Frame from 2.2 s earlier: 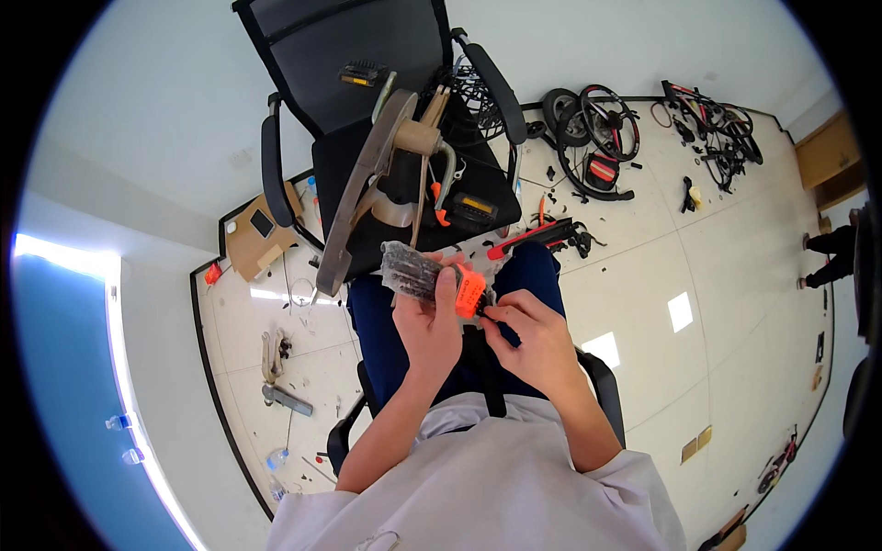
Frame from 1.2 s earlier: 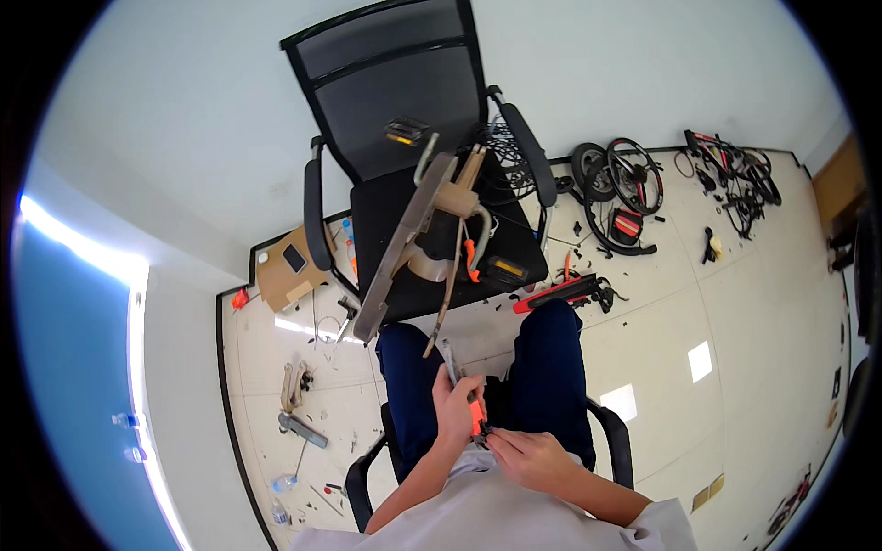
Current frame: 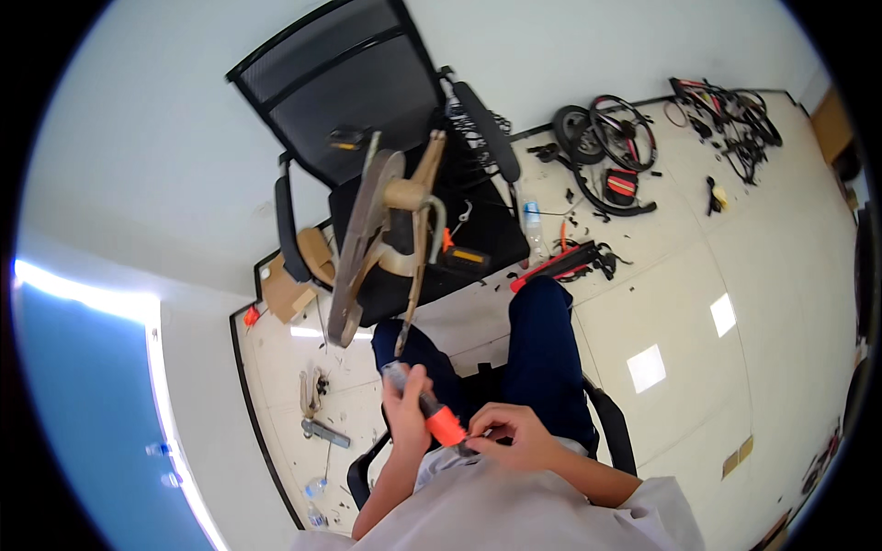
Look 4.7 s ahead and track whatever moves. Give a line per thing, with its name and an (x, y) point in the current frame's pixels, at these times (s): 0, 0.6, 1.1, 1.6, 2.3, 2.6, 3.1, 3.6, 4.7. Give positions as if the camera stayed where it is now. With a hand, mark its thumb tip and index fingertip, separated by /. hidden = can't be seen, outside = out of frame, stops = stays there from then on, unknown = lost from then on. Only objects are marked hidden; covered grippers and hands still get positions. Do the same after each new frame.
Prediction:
hex key set in orange holder and plastic sleeve: (437, 417) (427, 420) (361, 414) (364, 417) (371, 414) (409, 415) (440, 419) (465, 425) (487, 401)
left hand: (419, 369)/(414, 375) (418, 382)/(434, 395) (352, 384)/(369, 395) (352, 387)/(364, 391) (363, 377)/(379, 389) (392, 380)/(399, 388) (429, 377)/(429, 382) (463, 384)/(460, 393) (488, 362)/(486, 377)
right hand: (475, 448)/(472, 440) (455, 437)/(463, 408) (416, 422)/(407, 405) (415, 421)/(420, 418) (411, 425)/(398, 411) (442, 438)/(452, 425) (462, 439)/(474, 438) (473, 455)/(483, 451) (534, 496)/(542, 486)

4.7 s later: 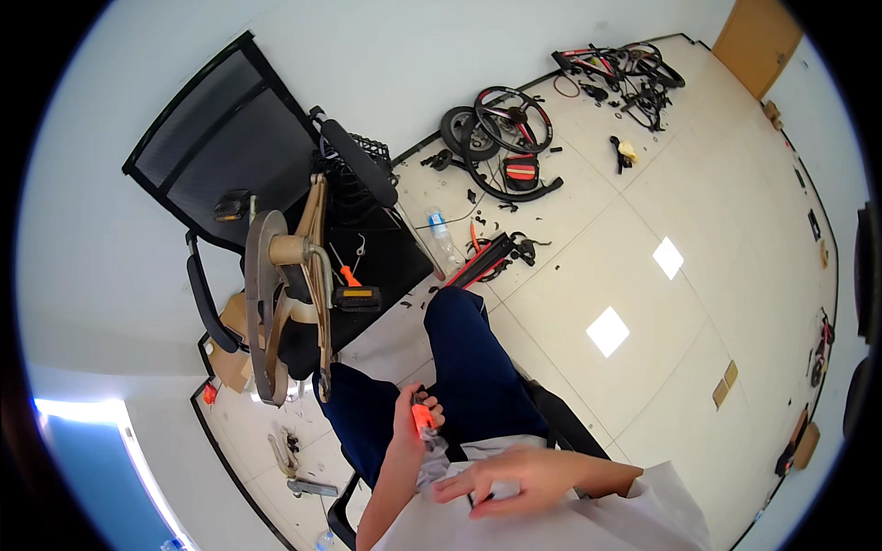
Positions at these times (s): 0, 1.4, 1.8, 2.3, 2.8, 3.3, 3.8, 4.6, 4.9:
hex key set in orange holder and plastic sleeve: (425, 420) (358, 262) stops
red and black bicycle mudguard: (478, 263) (478, 263) (478, 263) (476, 271) (520, 229) (408, 251) (321, 348) (321, 378) (322, 381)
left hand: (417, 383)/(421, 397) (374, 400)/(392, 407) (394, 402)/(402, 407) (395, 428)/(390, 416) (411, 387)/(413, 386) (324, 272)/(298, 222) (241, 319)/(239, 305) (243, 321)/(233, 297) (244, 328)/(232, 305)
right hand: (478, 505)/(484, 492) (368, 279)/(375, 267) (485, 288)/(487, 298) (470, 287)/(471, 295) (537, 259)/(539, 262) (492, 305)/(492, 298) (438, 368)/(435, 365) (434, 411)/(435, 412) (434, 412)/(435, 413)

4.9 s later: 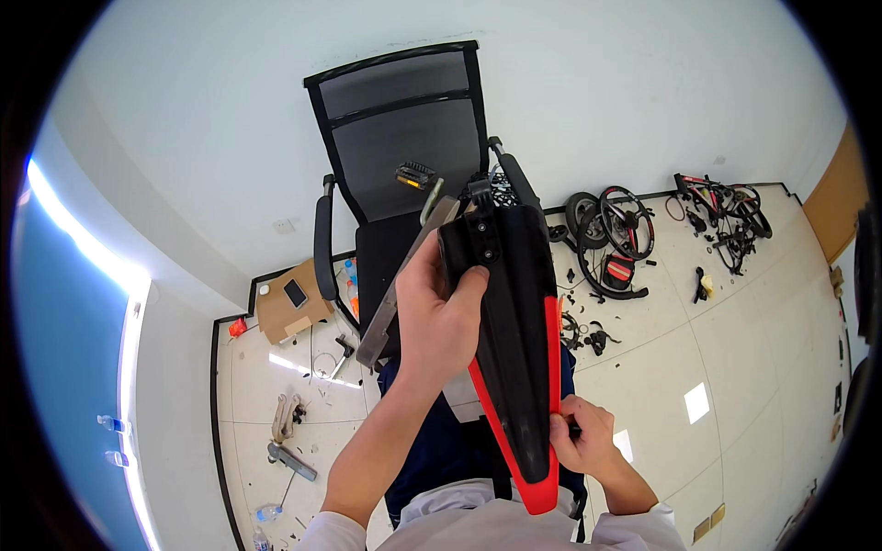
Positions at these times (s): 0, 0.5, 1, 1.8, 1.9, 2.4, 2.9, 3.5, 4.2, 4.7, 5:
red and black bicycle mudguard: (513, 344) (563, 318) (622, 301) (646, 319) (655, 324) (689, 338) (689, 360) (574, 401) (568, 401) (574, 384) (574, 384)
left hand: (480, 268)/(482, 245) (492, 299)/(489, 262) (588, 433)/(592, 410) (591, 423)/(581, 403) (595, 425)/(585, 402) (551, 407)/(550, 382) (538, 370)/(530, 366) (575, 375)/(573, 370) (598, 370)/(597, 364) (605, 371)/(601, 368) (593, 376)/(592, 373)
right hand: (553, 415)/(557, 415) (592, 369)/(595, 373) (616, 337)/(605, 341) (673, 339)/(628, 321) (678, 341)/(634, 324) (700, 354)/(673, 338) (699, 369)/(669, 353) (576, 404)/(572, 431) (563, 402)/(563, 422) (560, 358)/(563, 360) (548, 335)/(554, 336)

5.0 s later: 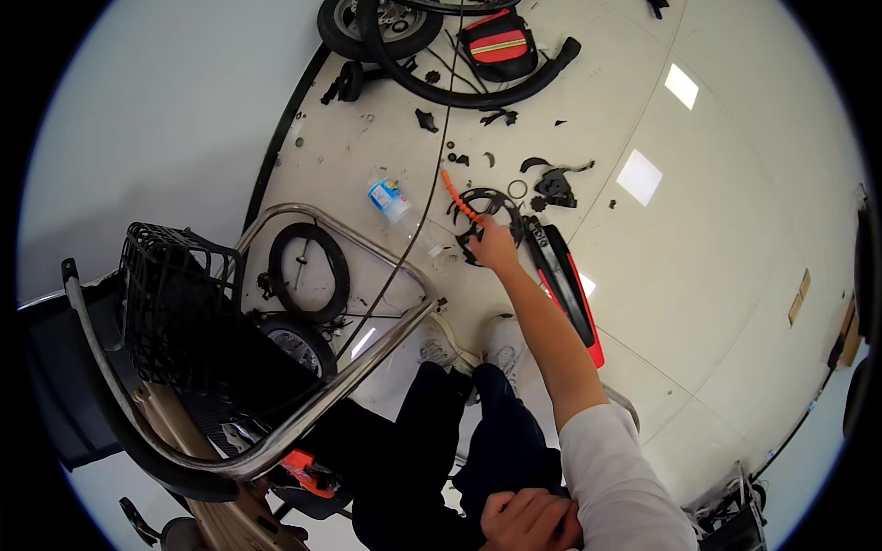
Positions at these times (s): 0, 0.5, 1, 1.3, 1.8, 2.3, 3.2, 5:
orange spiral cable protector: (459, 200) (480, 201) (563, 223) (553, 221) (562, 235) stops
left hand: (573, 499)/(566, 503) (565, 504)/(562, 508) (563, 503)/(560, 507) (559, 502)/(556, 509) (589, 512)/(584, 520) (563, 473)/(556, 480) (534, 477)/(525, 468) (289, 320)/(307, 334)
right hand: (473, 236)/(483, 222) (499, 231)/(508, 229) (583, 244)/(588, 243) (558, 248)/(565, 249) (545, 298)/(551, 299) (595, 349)/(603, 342) outside/(638, 540) (676, 537)/(660, 532)

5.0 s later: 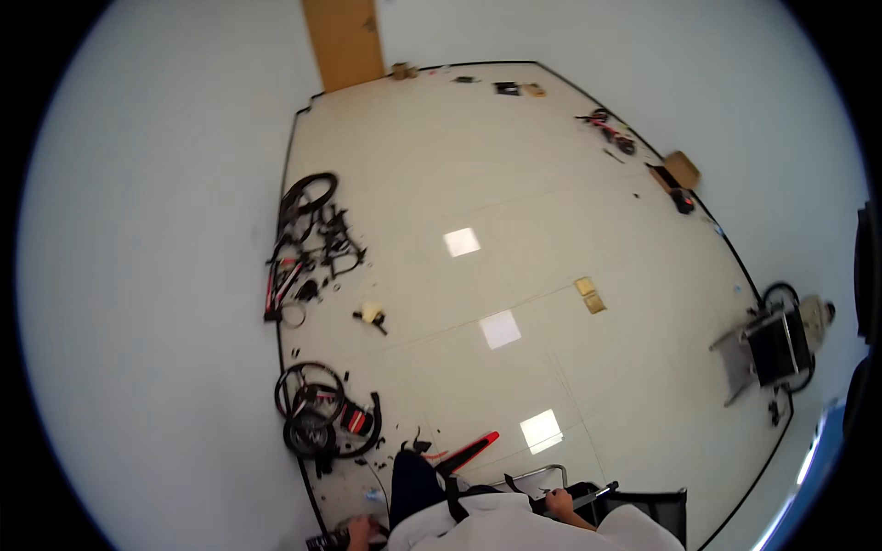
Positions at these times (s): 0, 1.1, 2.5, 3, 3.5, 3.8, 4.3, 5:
single black hex key: hidden hidden (410, 131) (362, 145) (324, 158) (313, 186) hidden hidden
left hand: (368, 514)/(373, 518) (342, 291)/(346, 297) (314, 204)/(318, 207) (361, 180)/(366, 182) (343, 203)/(348, 202) (319, 220)/(327, 221) (328, 213)/(332, 212) (335, 200)/(339, 199)
right hand: (547, 493)/(549, 497) (547, 340)/(548, 343) (395, 142)/(397, 144) (356, 125)/(361, 124) (318, 175)/(322, 172) (300, 198)/(305, 198) (300, 191)/(302, 189) (302, 183)/(304, 182)

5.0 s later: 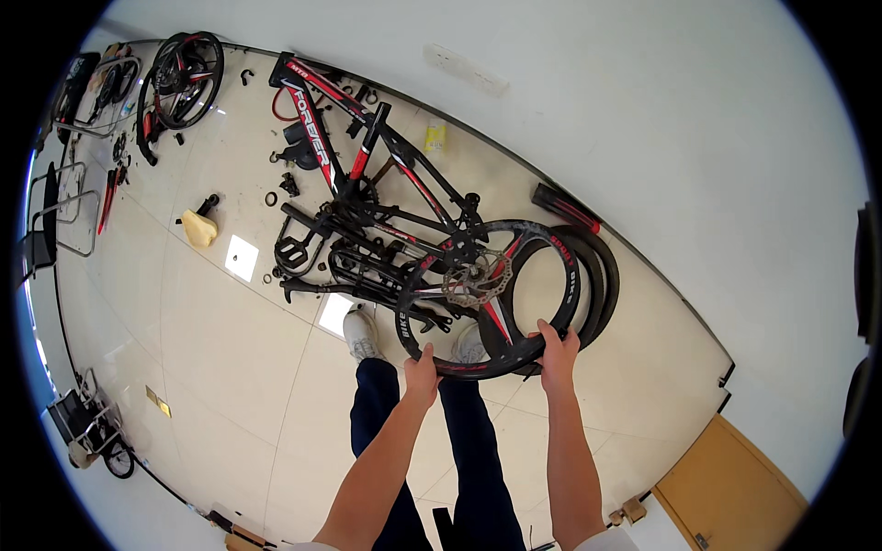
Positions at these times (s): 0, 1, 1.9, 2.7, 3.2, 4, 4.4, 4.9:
black three-spoke bicycle wheel with brake disc: (485, 289) (505, 275) (517, 267) (517, 242) (511, 235) (569, 272) (655, 381) hidden
red and black bicycle frame: (358, 161) (358, 161) (358, 162) (351, 165) (345, 166) (333, 158) stops
left hand: (427, 343)/(429, 352) (441, 336)/(450, 343) (447, 188)/(449, 206) (439, 169)/(449, 186) (435, 157)/(451, 174) (417, 179)/(425, 197) (446, 346)/(443, 348) outside
right hand: (542, 322)/(544, 327) (555, 274)/(557, 283) (562, 301)/(561, 301) (558, 286)/(560, 285) (562, 279)/(562, 276) (611, 326)/(615, 318) (698, 451)/(713, 411) unknown

